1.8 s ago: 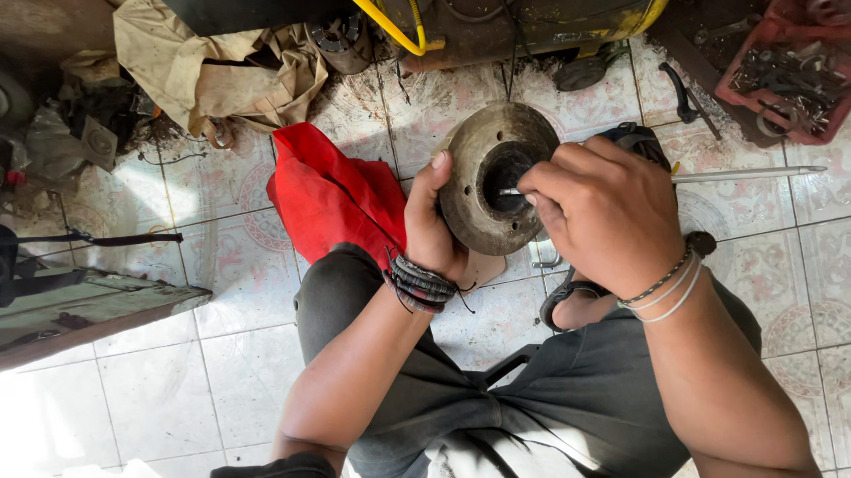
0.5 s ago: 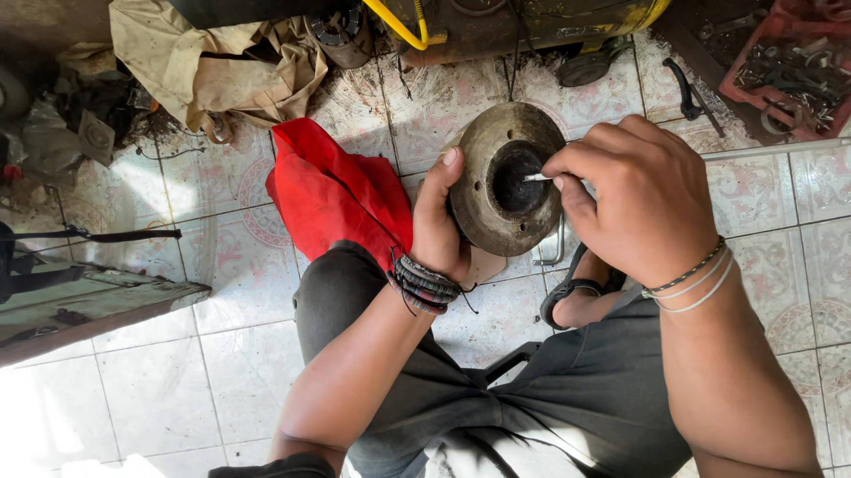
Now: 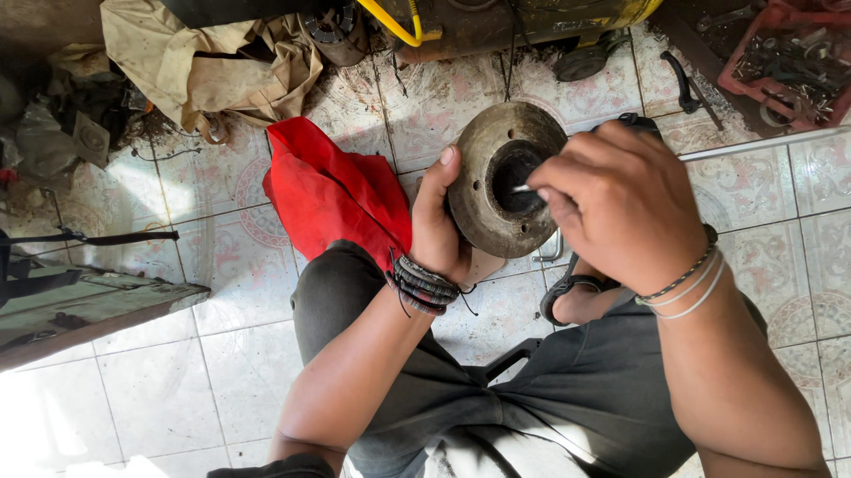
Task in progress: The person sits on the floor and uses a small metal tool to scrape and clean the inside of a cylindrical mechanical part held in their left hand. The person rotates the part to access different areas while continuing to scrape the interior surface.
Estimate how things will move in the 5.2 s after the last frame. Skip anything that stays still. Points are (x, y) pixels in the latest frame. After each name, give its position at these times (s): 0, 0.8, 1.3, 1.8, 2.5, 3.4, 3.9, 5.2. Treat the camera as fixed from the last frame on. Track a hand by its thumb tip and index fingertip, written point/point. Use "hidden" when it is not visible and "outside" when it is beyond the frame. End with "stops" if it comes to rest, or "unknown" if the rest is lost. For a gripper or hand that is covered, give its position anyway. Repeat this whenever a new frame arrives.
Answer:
long thin metal scraping tool: (691, 157) (693, 176) (708, 170) (725, 187) (687, 181) (682, 175) (714, 150) (683, 139)
left hand: (454, 160)/(506, 147) (463, 164)/(495, 153) (456, 162)/(500, 146) (463, 167)/(485, 140) (458, 162)/(492, 155) (448, 160)/(489, 152) (458, 157)/(505, 153) (450, 156)/(497, 149)
right hand: (553, 195)/(540, 196) (547, 201)/(539, 204) (560, 191)/(560, 201) (576, 201)/(569, 202) (538, 203)/(535, 206) (545, 192)/(534, 192) (574, 170)/(554, 168) (535, 170)/(530, 170)

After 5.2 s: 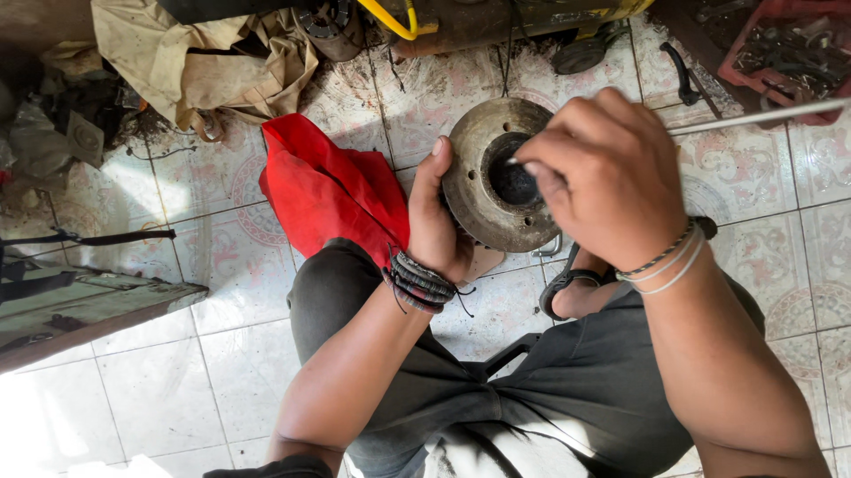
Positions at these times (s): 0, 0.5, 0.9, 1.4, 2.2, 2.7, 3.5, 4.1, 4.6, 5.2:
long thin metal scraping tool: (682, 130) (698, 128) (683, 141) (695, 131) (707, 146) (709, 190) (723, 175) (705, 180) (687, 184) (689, 184)
left hand: (445, 151)/(492, 143) (457, 160)/(502, 153) (454, 157)/(501, 151) (460, 154)/(499, 135) (465, 166)/(498, 150) (447, 177)/(487, 140) (444, 176)/(495, 141) (462, 181)/(494, 127) (447, 172)/(491, 153) (459, 172)/(492, 154)
right hand: (532, 164)/(526, 164) (543, 168)/(545, 176) (539, 185)/(540, 190) (552, 162)/(553, 172) (555, 185)/(559, 187) (564, 208)/(566, 228) (559, 188)/(558, 199) (555, 196)/(555, 205) (533, 198)/(530, 201) (543, 206)/(542, 209)

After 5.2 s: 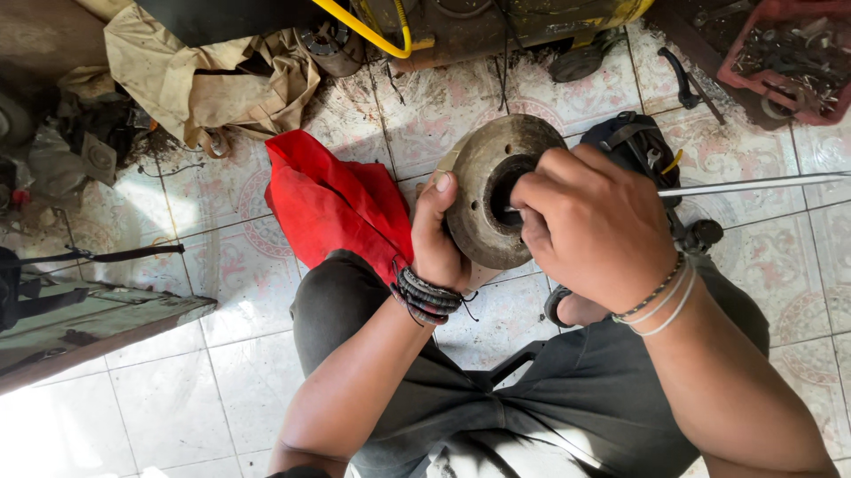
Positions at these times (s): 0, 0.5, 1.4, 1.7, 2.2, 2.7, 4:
long thin metal scraping tool: (678, 191) (703, 183) (687, 173) (685, 177) (698, 168) (675, 167) (710, 155)
left hand: (451, 184)/(483, 166) (445, 183)/(488, 159) (449, 183)/(491, 166) (457, 183)/(489, 169) (467, 180)/(482, 150) (465, 177)/(480, 158) (431, 173)/(480, 160)
right hand: (536, 216)/(534, 219) (559, 195)/(556, 202) (542, 200)/(541, 203) (538, 203)/(537, 206) (553, 195)/(553, 194) (530, 209)/(528, 208) (578, 167)/(553, 163)

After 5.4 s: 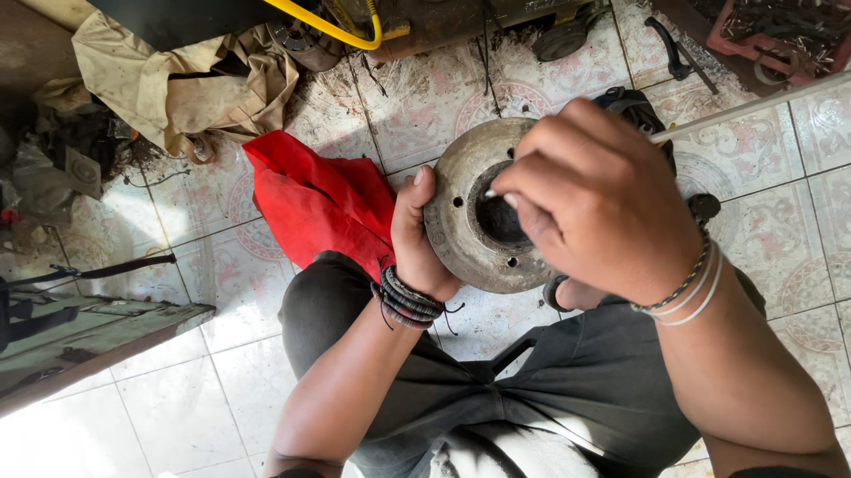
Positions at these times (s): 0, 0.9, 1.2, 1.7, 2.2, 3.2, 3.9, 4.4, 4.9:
round metal flanged part: (497, 204) (493, 193) (490, 192) (494, 187) (486, 183) (483, 186) (490, 198) (482, 190) (472, 190)
long thin metal scraping tool: (675, 131) (677, 146) (666, 145) (705, 140) (672, 147) (667, 188) (687, 179) (683, 220) (661, 238)
left hand: (429, 180)/(475, 162) (427, 178)/(467, 162) (426, 181)/(469, 162) (423, 181)/(464, 158) (427, 177)/(474, 159) (422, 199)/(456, 150) (415, 196)/(468, 166) (399, 205)/(447, 165) (401, 230)/(434, 155)
right hand: (509, 183)/(515, 196) (527, 172)/(524, 191) (513, 179)/(518, 193) (546, 167)/(541, 181) (526, 171)/(527, 177) (512, 207)/(506, 217) (536, 210)/(522, 217) (517, 232)/(510, 236) (500, 228)/(489, 236)

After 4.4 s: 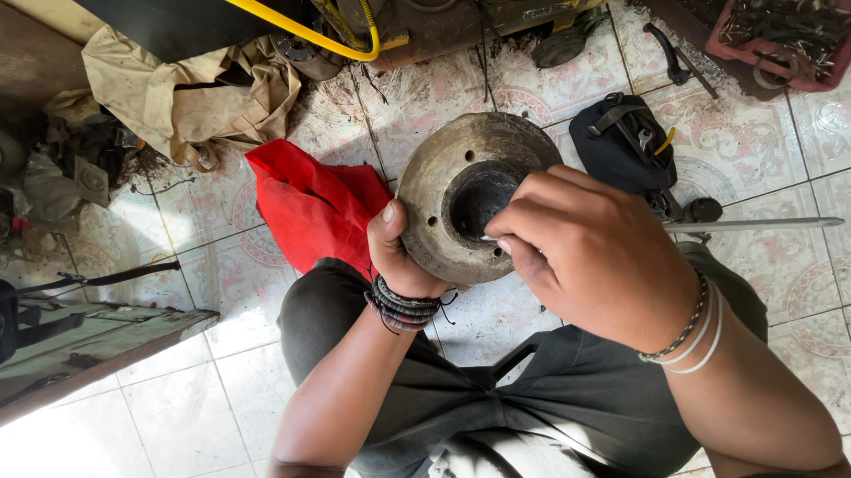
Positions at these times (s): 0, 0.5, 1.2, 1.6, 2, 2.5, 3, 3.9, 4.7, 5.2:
round metal flanged part: (479, 198) (467, 198) (465, 193) (463, 192) (461, 194) (458, 190) (452, 186) (456, 188) (479, 192) (485, 192)
long thin metal scraping tool: (675, 227) (653, 245) (666, 249) (693, 233) (672, 231) (658, 184) (686, 169) (640, 166) (644, 156) (660, 136)
left hand: (396, 213)/(444, 173) (397, 238)/(430, 164) (403, 235)/(428, 156) (382, 224)/(422, 170) (381, 223)/(417, 170) (403, 221)/(424, 146) (418, 219)/(425, 146) (407, 209)/(429, 149) (424, 185)/(459, 175) (419, 177)/(465, 166)
right hand: (512, 240)/(505, 244) (496, 235)/(484, 244) (501, 240)/(489, 246) (541, 218)/(505, 203) (538, 225)/(483, 222) (528, 206)/(516, 228) (548, 206)/(543, 217) (504, 206)/(500, 214) (516, 198)/(504, 209) (516, 180)/(508, 183)

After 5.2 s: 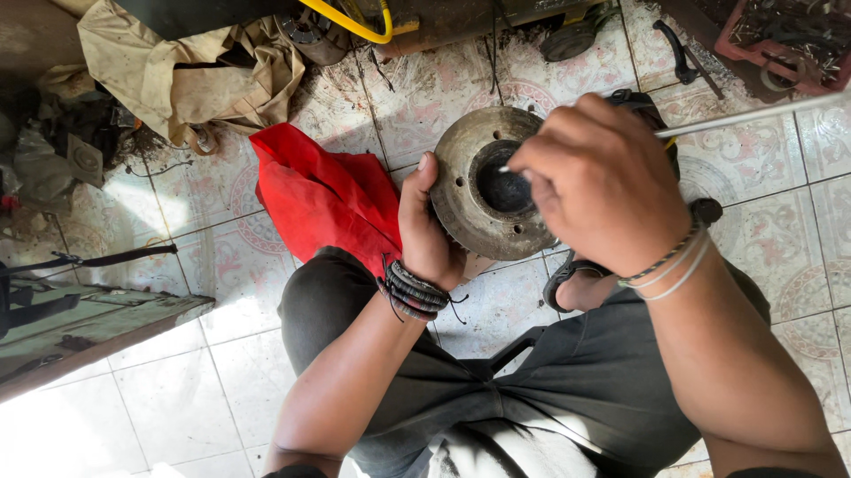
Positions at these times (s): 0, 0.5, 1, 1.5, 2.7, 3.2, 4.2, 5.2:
round metal flanged part: (497, 183) (498, 193) (505, 192) (509, 206) (527, 223) (528, 227) (490, 182) (472, 160)
long thin metal scraping tool: (681, 130) (687, 115) (688, 116) (681, 111) (701, 117) (691, 110) (688, 139) (641, 176)
left hand: (431, 165)/(477, 156) (427, 167)/(481, 160) (438, 168)/(490, 158) (443, 173)/(501, 168) (470, 186)/(514, 193) (475, 190)/(519, 200) (411, 180)/(467, 154) (404, 182)/(441, 149)
right hand: (530, 171)/(523, 173) (529, 161)/(529, 174) (532, 161)/(534, 178) (523, 175)/(525, 188) (536, 192)/(543, 194) (543, 197)/(544, 196) (535, 211)/(540, 212) (492, 214)/(500, 216)

